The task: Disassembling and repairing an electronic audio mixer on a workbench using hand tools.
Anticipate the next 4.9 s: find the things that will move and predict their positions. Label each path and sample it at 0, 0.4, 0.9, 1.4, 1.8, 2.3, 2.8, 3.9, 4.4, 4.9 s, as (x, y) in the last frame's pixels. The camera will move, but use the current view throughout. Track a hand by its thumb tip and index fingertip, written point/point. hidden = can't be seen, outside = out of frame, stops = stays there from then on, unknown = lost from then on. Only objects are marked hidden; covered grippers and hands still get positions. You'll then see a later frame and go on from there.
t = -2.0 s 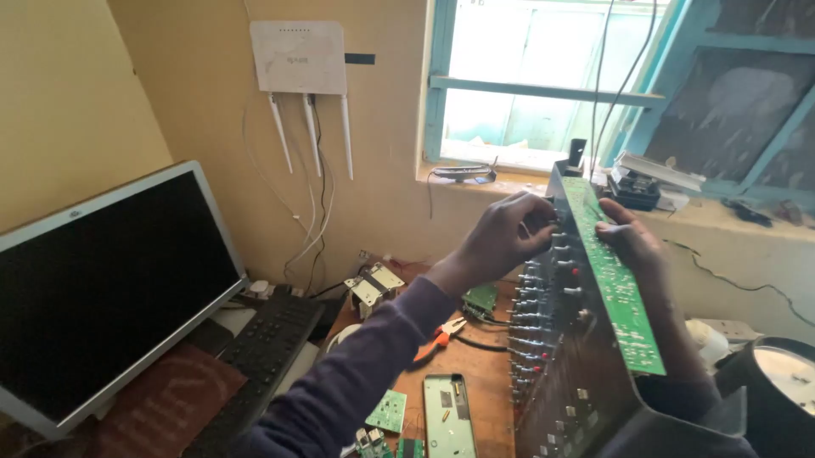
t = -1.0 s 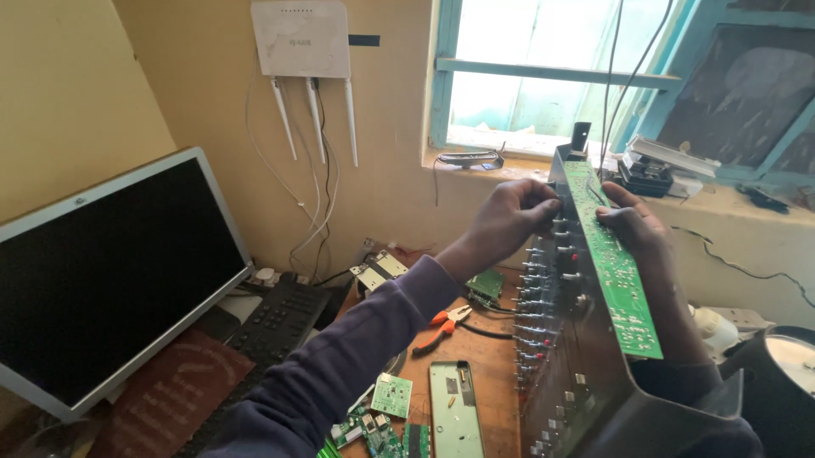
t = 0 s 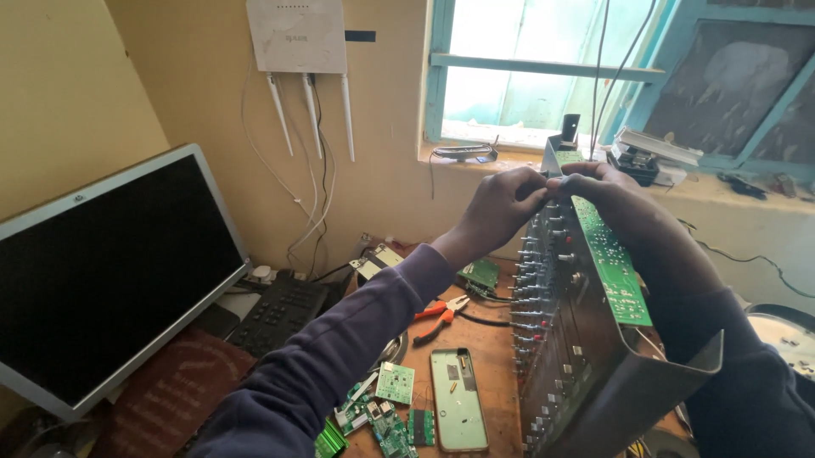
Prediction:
right hand: (554, 184)/(558, 172) (565, 180)/(563, 182) (575, 191)/(568, 164) (575, 190)/(565, 166) (562, 177)/(552, 173) (571, 178)/(562, 171) (562, 178)/(556, 170) (570, 174)/(569, 161) (566, 174)/(566, 162) (543, 179)/(545, 162)

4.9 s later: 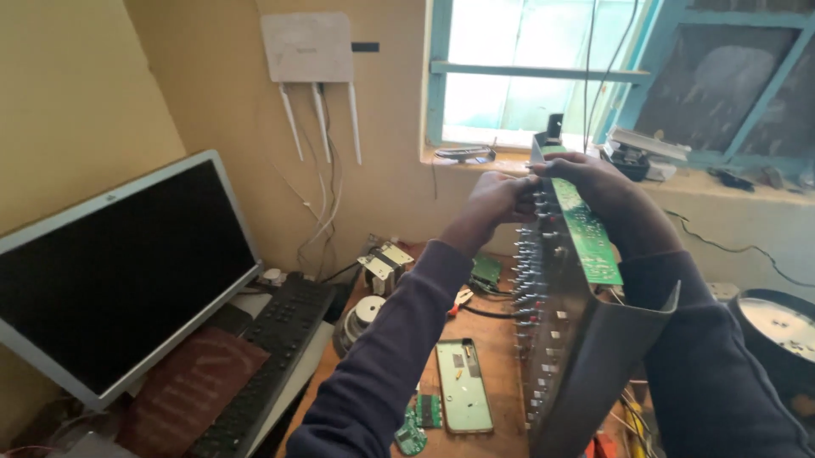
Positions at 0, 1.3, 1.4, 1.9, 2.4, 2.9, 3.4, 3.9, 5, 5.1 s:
dark audio mixer with exposed green circuit board: (568, 288) (568, 287) (568, 289) (567, 290) (576, 297) (581, 292) (586, 297) (588, 287) stops
orange-handled pliers: (457, 302) (457, 302) (457, 302) (457, 302) (457, 302) (449, 301) (460, 245) (515, 204) (510, 180) (508, 181)
left hand: (538, 177)/(538, 191) (545, 173)/(543, 183) (546, 170)/(545, 183) (541, 182)/(541, 191) (542, 192)/(536, 203) (439, 314)/(435, 307) (439, 256)/(466, 254) (482, 189)/(490, 205) (497, 157)/(505, 176) (493, 160)/(497, 175)
right hand: (531, 169)/(534, 155) (530, 169)/(532, 158) (531, 170)/(534, 156) (538, 166)/(543, 156) (547, 173)/(542, 180) (553, 168)/(545, 161) (557, 171)/(551, 161) (569, 167)/(560, 161) stops

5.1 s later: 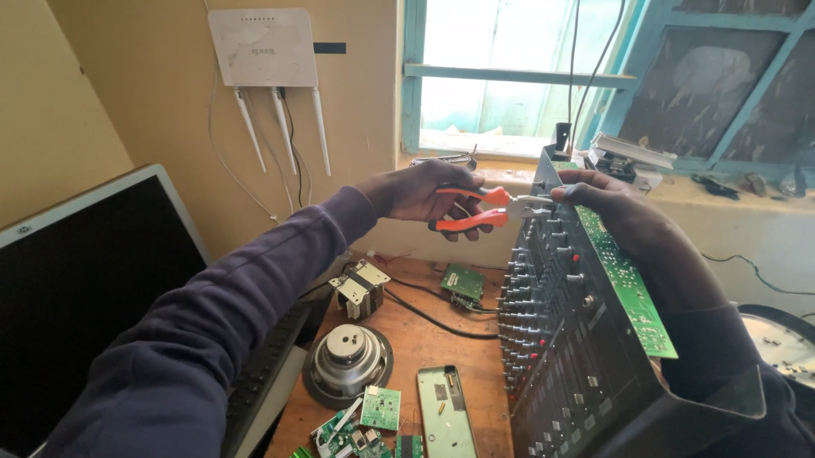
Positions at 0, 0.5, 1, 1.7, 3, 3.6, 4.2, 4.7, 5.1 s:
dark audio mixer with exposed green circuit board: (586, 328) (586, 326) (591, 330) (588, 332) (591, 337) (595, 338) (599, 339) (595, 334) (592, 330)
orange-handled pliers: (495, 207) (495, 207) (464, 229) (439, 351) stops
pale green phone back cover: (446, 412) (446, 412) (446, 412) (446, 412) (452, 434) (444, 440) (457, 446) stops
left hand: (477, 183)/(482, 199) (487, 210)/(481, 215) (453, 247)/(458, 220) (451, 385)/(451, 378) (419, 443)/(422, 442) (478, 435)/(459, 438) (505, 422)/(507, 416) (518, 425)/(505, 419) (505, 411)/(495, 398)
right hand: (559, 195)/(553, 180) (561, 195)/(552, 182) (567, 197)/(558, 180) (566, 196)/(553, 183) (565, 206)/(554, 189) (582, 204)/(563, 189) (574, 205)/(558, 189) (572, 198)/(560, 181) (570, 198)/(558, 180)

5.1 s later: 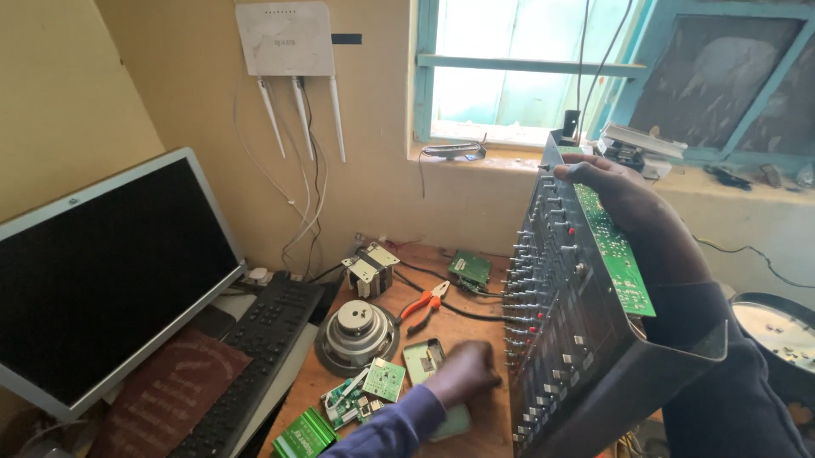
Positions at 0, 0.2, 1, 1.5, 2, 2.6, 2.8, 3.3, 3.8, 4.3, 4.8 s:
left hand: (500, 382)/(492, 371) (492, 270)/(491, 267) (544, 178)/(550, 171) (553, 178)/(550, 165) (545, 185)/(541, 164) (553, 190)/(532, 150) (544, 166)/(541, 178) (547, 172)/(545, 175) (558, 164)/(552, 185) (548, 172)/(546, 185) (552, 173)/(548, 189)

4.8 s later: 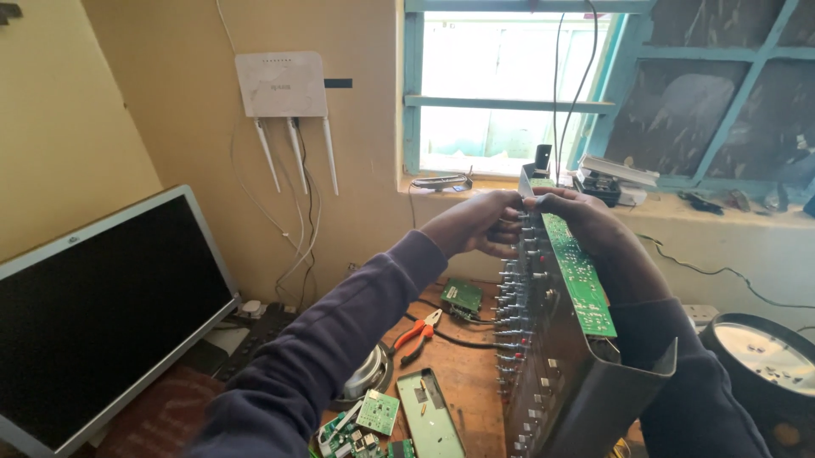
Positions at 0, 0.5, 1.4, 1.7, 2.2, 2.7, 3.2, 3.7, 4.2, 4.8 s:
dark audio mixer with exposed green circuit board: (558, 327) (560, 325) (558, 325) (560, 326) (559, 327) (558, 325) (564, 324) (559, 322) (565, 300) (560, 299)

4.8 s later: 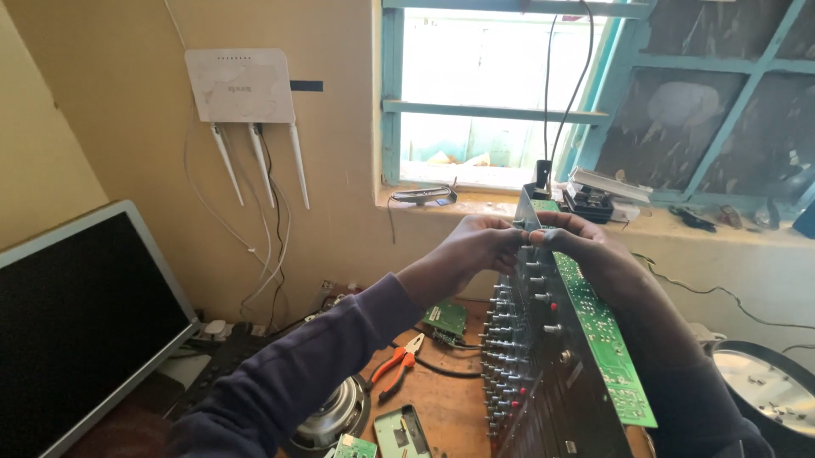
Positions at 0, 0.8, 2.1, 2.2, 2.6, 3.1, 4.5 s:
dark audio mixer with exposed green circuit board: (563, 354) (562, 363) (571, 400) (577, 399) (577, 393) (551, 400) (604, 407)
left hand: (528, 232)/(525, 242) (520, 233)/(520, 232) (524, 379)/(528, 322) (534, 383)/(538, 324) (522, 385)/(500, 308) (521, 384)/(519, 342) (473, 368)/(471, 387)
right hand: (531, 241)/(529, 218) (531, 243)/(528, 219) (530, 241)/(526, 218) (538, 241)/(533, 218) (551, 254)/(539, 235) (571, 236)/(552, 225) outside

